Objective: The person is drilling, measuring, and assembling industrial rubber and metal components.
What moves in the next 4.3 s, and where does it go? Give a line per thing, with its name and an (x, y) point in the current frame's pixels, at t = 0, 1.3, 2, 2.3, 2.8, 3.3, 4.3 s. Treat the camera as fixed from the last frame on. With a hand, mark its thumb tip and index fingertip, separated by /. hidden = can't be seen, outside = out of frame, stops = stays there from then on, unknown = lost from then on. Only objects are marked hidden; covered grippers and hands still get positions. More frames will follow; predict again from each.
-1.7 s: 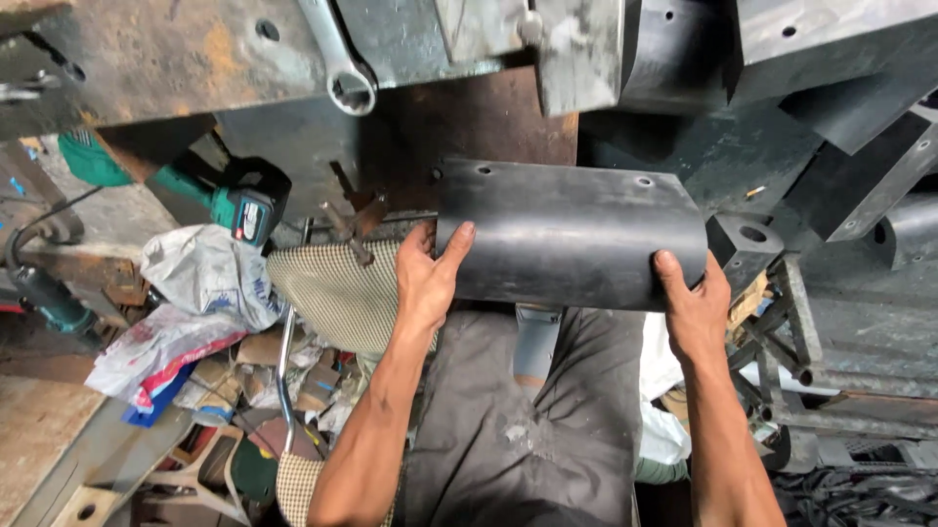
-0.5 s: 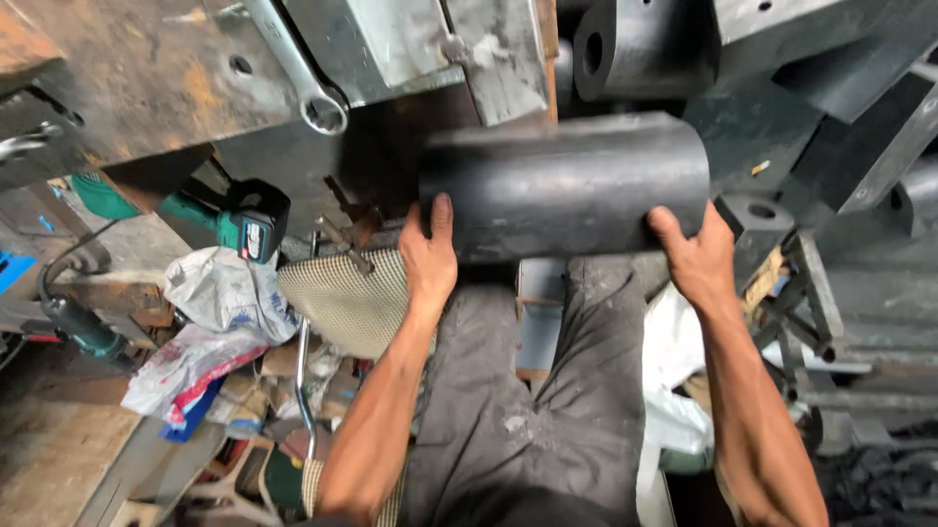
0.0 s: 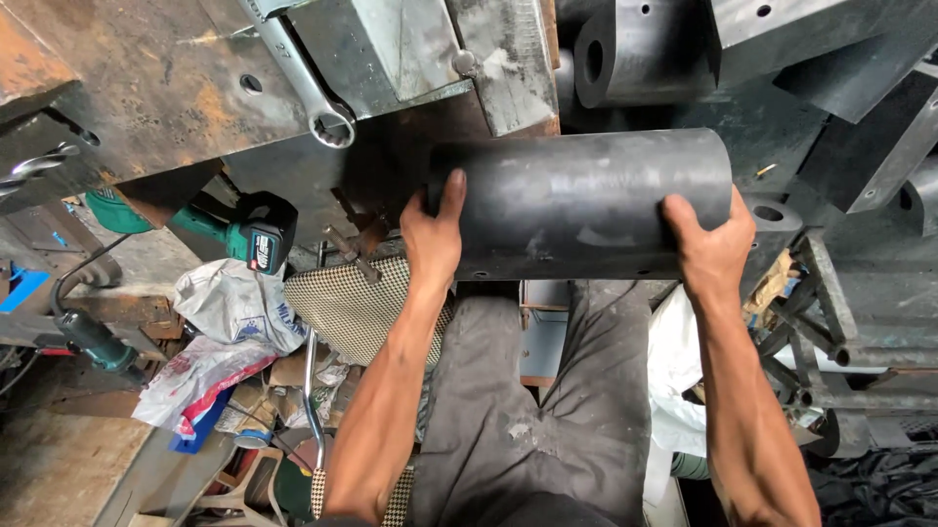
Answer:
black rubber D-shaped fender: (579, 205) (610, 318) (681, 368) (645, 376) (699, 382) (766, 400) (745, 266)
left hand: (458, 181)/(456, 188) (521, 399)/(504, 352) (630, 376)/(600, 343) (602, 354)/(568, 346) (693, 347)/(659, 333) (805, 352)/(755, 343) (788, 220)/(778, 201)
right hand: (666, 207)/(686, 189) (709, 361)/(690, 323) (742, 375)/(713, 370) (710, 392)/(686, 382) (774, 414)/(746, 396) (824, 437)/(796, 427) (782, 314)/(767, 319)

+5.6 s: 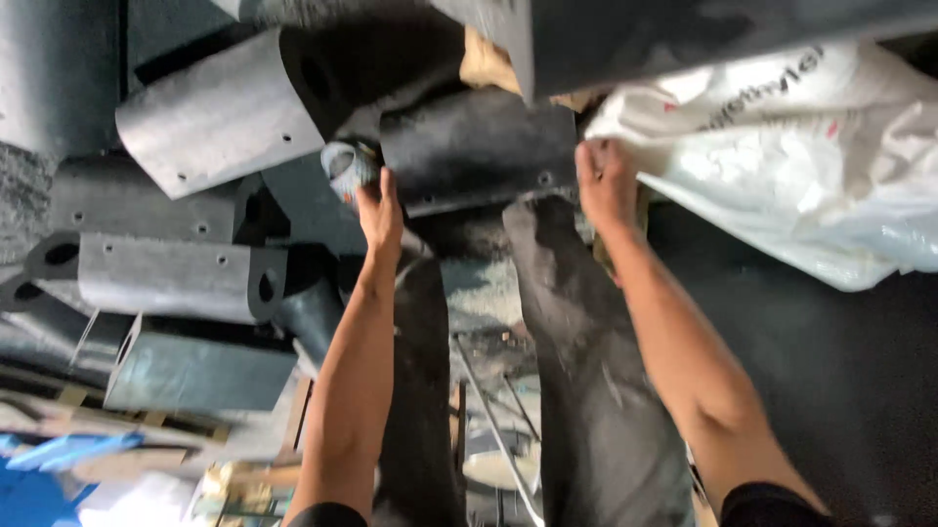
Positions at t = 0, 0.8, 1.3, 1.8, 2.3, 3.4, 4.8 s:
black rubber D-shaped fender: (703, 37) (703, 37) (703, 37) (703, 37) (703, 37) (703, 37) outside
black rubber D-shaped fender: (476, 149) (486, 262) hidden outside outside outside outside
left hand: (380, 167)/(373, 167) (369, 283)/(365, 278) unknown
right hand: (580, 146)/(588, 146) (624, 245)/(615, 258) unknown

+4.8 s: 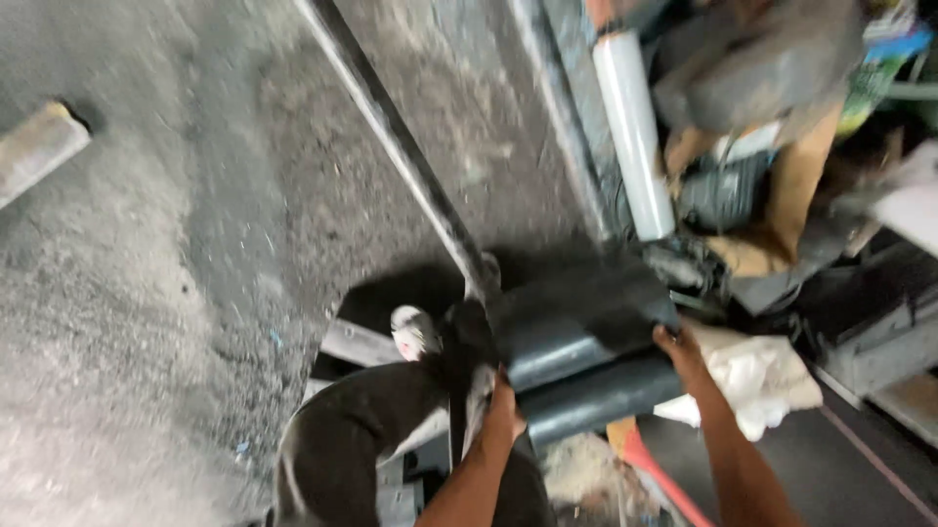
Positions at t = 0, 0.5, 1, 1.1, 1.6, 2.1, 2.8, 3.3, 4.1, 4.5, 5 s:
black rubber D-shaped fender: (601, 398) (501, 412) (136, 442) outside outside outside outside outside outside outside outside
black rubber D-shaped fender: (579, 319) (508, 323) (167, 215) outside outside outside outside outside outside outside outside
left hand: (509, 373)/(525, 369) (406, 386)/(395, 361) outside/(19, 441) outside outside outside outside outside outside outside outside
right hand: (658, 330)/(656, 319) (601, 356)/(605, 344) (234, 83)/(295, 84) (10, 117)/(115, 95) unknown

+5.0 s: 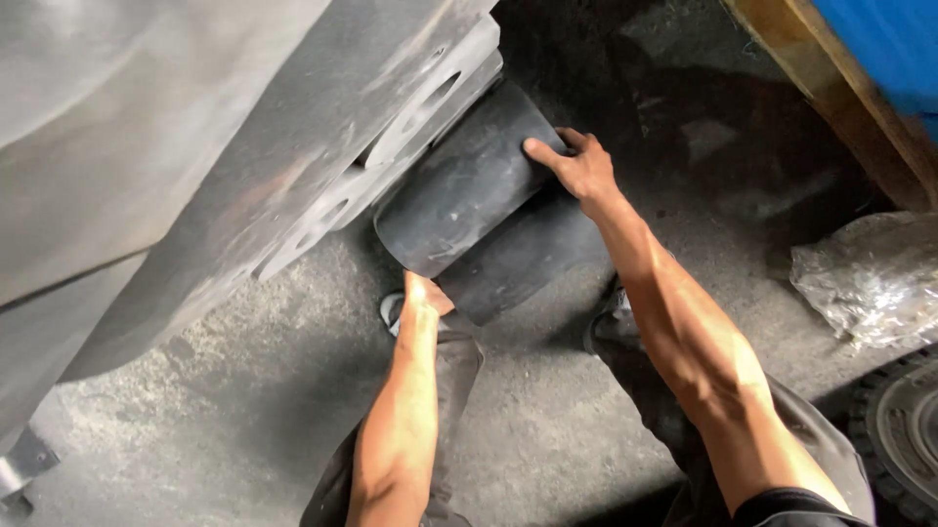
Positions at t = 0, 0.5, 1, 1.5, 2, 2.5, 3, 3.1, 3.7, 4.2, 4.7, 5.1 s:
left hand: (423, 239)/(460, 243) (417, 243)/(448, 242) outside/(169, 498) outside outside outside outside outside outside outside outside outside
right hand: (535, 145)/(566, 132) (531, 145)/(564, 118) (793, 523)/(808, 468) outside outside outside outside outside outside outside outside outside

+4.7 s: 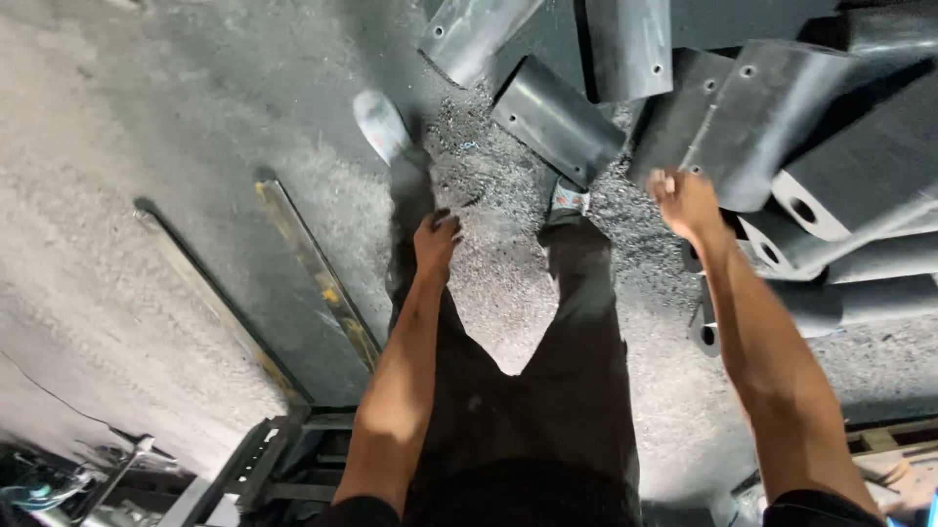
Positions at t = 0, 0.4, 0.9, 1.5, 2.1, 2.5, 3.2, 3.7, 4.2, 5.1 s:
black rubber D-shaped fender: (476, 29) outside (485, 12) (478, 24) outside outside outside stops
black rubber D-shaped fender: (557, 120) (557, 120) (557, 120) (557, 120) (557, 120) (557, 120) (557, 120) (557, 120) (563, 135) outside
left hand: (453, 217)/(449, 209) (465, 82)/(456, 89) (440, 56)/(441, 75) outside outside outside outside (497, 34)/(479, 50) (560, 147)/(556, 128) outside
right hand: (650, 180)/(654, 183) outside outside (572, 45)/(554, 78) outside outside outside (589, 127)/(581, 141) unknown

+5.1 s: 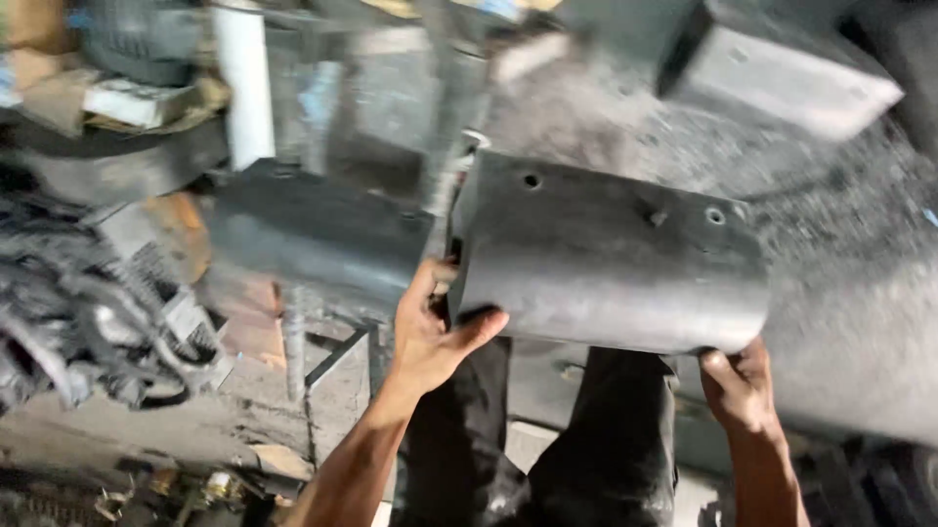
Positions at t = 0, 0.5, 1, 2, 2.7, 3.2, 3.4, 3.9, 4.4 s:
black rubber D-shaped fender: (319, 234) (319, 234) (319, 234) (334, 276) (333, 264) (333, 257) (346, 263) (483, 380) outside
black rubber D-shaped fender: (608, 256) (287, 137) (344, 147) (359, 170) (320, 149) (314, 150) (328, 159) (565, 337) outside
left hand: (502, 309)/(470, 283) (162, 124)/(171, 136) (282, 80)/(256, 75) (234, 142)/(253, 143) (156, 152)/(186, 156) (165, 160)/(211, 163) (177, 168)/(213, 169) (372, 351)/(379, 320) outside
right hand: (709, 354)/(709, 344) (409, 253)/(424, 221) (414, 245)/(427, 211) (437, 231)/(433, 218) (437, 243)/(445, 237) (422, 239)/(416, 218) (447, 222)/(430, 222) (695, 422)/(655, 392) outside

